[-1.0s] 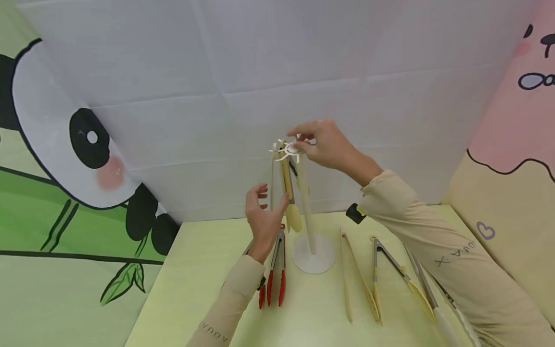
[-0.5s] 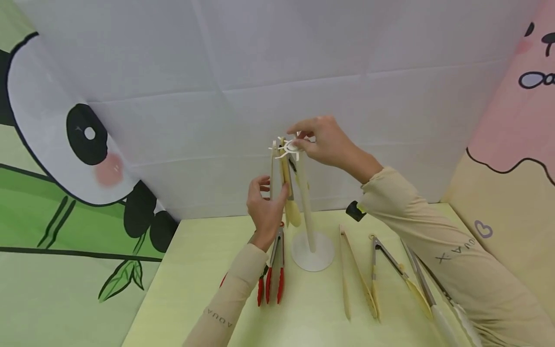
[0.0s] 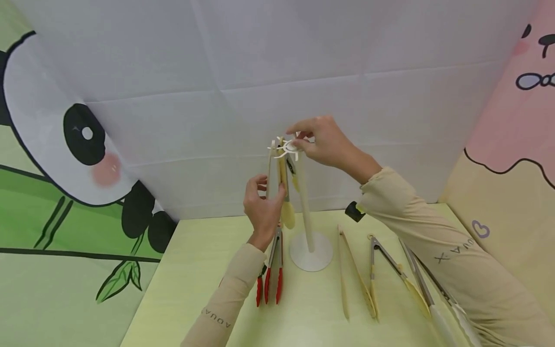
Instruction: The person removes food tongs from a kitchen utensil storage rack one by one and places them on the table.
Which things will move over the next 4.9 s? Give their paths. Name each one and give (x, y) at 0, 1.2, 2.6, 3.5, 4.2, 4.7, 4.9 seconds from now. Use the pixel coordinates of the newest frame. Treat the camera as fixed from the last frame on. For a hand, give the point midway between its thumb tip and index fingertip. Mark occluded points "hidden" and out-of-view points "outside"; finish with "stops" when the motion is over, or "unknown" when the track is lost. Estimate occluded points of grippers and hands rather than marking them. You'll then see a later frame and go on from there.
wooden tongs: (271, 187) (262, 191) (238, 210) (223, 228) (209, 246) (207, 255) (207, 257)
left hand: (267, 181) (255, 184) (231, 200) (218, 214) (206, 228) (204, 236) (203, 239)

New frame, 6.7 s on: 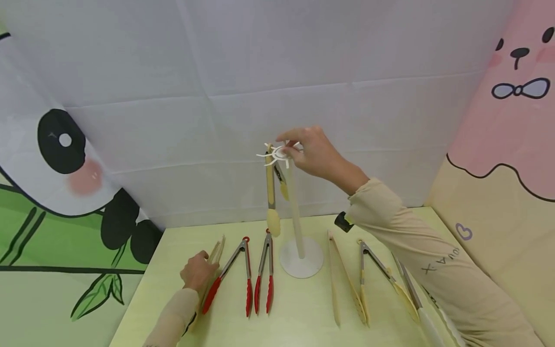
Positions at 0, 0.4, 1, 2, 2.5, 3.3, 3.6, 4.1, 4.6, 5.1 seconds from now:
wooden tongs: (207, 277) (207, 276) (199, 294) stops
left hand: (205, 261) (206, 262) (204, 257) (220, 233) (230, 220) (241, 199) (248, 196) (254, 191) (261, 186) (267, 188)

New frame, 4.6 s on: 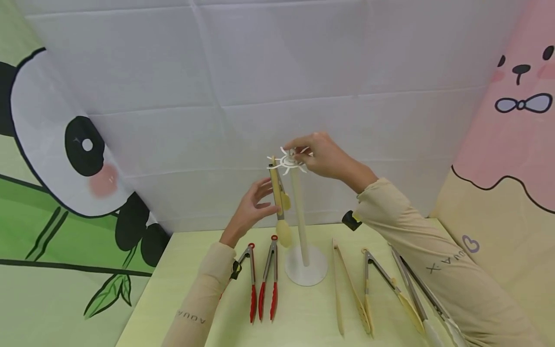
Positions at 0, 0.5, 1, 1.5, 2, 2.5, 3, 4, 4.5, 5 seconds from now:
yellow-tipped metal tongs: (280, 200) (283, 202) (276, 202) (266, 205) (255, 207) (247, 211) (235, 214) (214, 225) (202, 233) (186, 241)
left hand: (268, 192) (274, 194) (270, 191) (260, 191) (249, 194) (243, 197) (230, 200) (209, 210) (196, 216) (181, 227)

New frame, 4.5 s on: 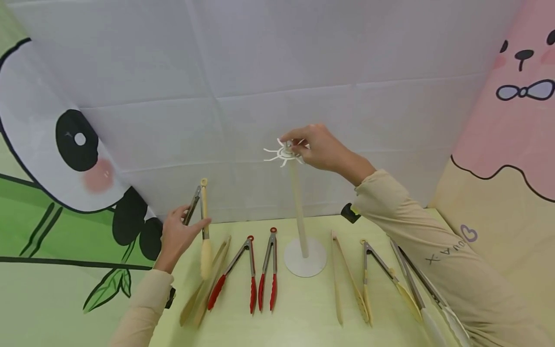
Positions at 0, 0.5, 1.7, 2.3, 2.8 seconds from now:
yellow-tipped metal tongs: (199, 227) (184, 236) (175, 262) (178, 271) (181, 275)
left hand: (193, 211) (178, 221) (171, 249) (175, 259) (179, 262)

